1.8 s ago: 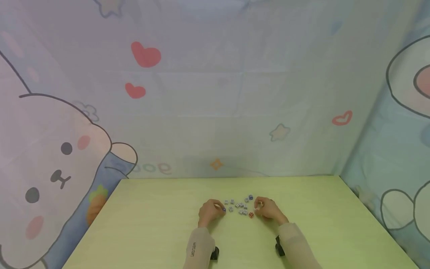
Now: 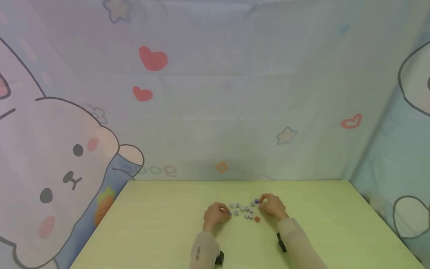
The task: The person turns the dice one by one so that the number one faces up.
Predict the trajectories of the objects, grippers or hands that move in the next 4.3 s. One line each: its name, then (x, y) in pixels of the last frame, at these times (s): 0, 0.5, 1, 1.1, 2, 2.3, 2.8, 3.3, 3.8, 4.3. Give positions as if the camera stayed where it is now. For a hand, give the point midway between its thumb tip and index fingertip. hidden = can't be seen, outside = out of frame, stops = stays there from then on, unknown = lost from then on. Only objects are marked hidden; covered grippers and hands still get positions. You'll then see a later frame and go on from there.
right hand: (255, 200) (253, 200) (254, 207) (253, 208) (253, 210) stops

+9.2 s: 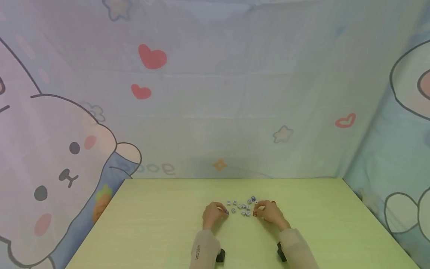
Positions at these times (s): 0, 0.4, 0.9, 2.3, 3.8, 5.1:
red die: (255, 214) (255, 214) (255, 214) (255, 209) (251, 204) (251, 204)
right hand: (251, 205) (250, 208) (250, 209) (250, 204) (247, 199) (250, 192)

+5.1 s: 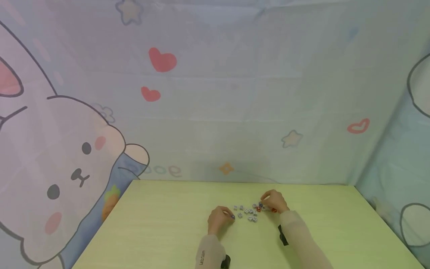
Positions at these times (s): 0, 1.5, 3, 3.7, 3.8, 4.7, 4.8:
blue die: (261, 205) (260, 204) (264, 217) stops
right hand: (257, 196) (257, 199) (260, 213) (259, 213) (259, 214) stops

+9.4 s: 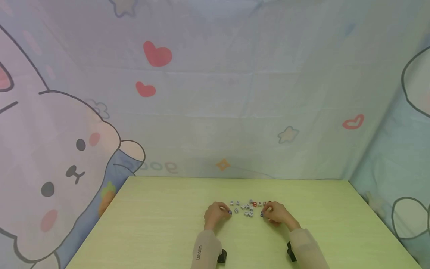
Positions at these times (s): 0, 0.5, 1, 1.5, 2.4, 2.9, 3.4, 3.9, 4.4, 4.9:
blue die: (262, 214) (263, 214) (262, 214) (262, 214) (261, 207) (251, 200) (252, 201) (249, 205) stops
right hand: (259, 209) (259, 211) (259, 210) (258, 210) (257, 205) (246, 198) (247, 199) (246, 201) (246, 201) (246, 198)

